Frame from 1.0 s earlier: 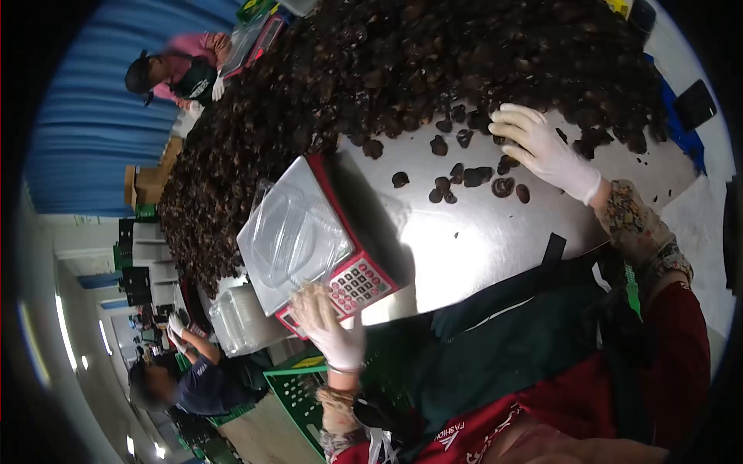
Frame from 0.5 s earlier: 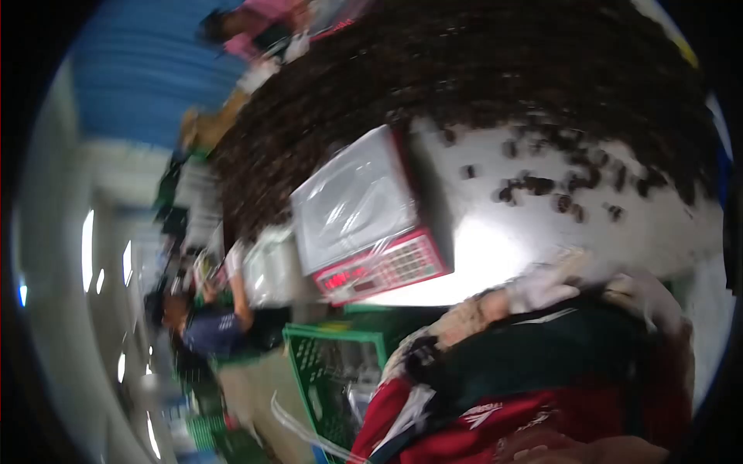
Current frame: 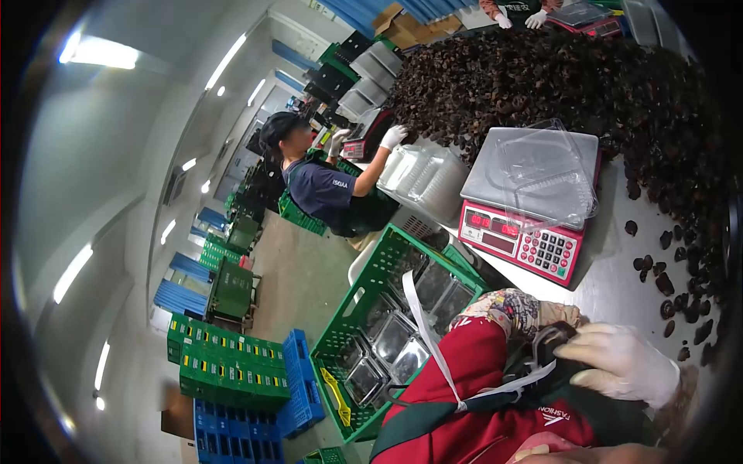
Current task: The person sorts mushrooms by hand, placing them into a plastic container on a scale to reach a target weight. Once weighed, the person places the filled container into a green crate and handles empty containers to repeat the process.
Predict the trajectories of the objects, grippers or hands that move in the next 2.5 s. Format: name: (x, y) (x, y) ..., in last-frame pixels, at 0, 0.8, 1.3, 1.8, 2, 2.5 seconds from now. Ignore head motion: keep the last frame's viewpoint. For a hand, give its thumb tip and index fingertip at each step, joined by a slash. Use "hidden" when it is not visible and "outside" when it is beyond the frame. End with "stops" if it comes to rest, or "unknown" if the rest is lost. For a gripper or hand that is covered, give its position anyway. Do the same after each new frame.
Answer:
left hand: (629, 378)/(646, 369) (636, 371)/(649, 369) (649, 376)/(668, 368) (661, 344)/(672, 332) (658, 322)/(667, 306) (654, 326)/(669, 289)
right hand: (568, 388)/(567, 352) (517, 393)/(506, 374) (563, 461)/(553, 447) (687, 368)/(693, 356) (681, 353)/(686, 342) (676, 415)/(683, 404)

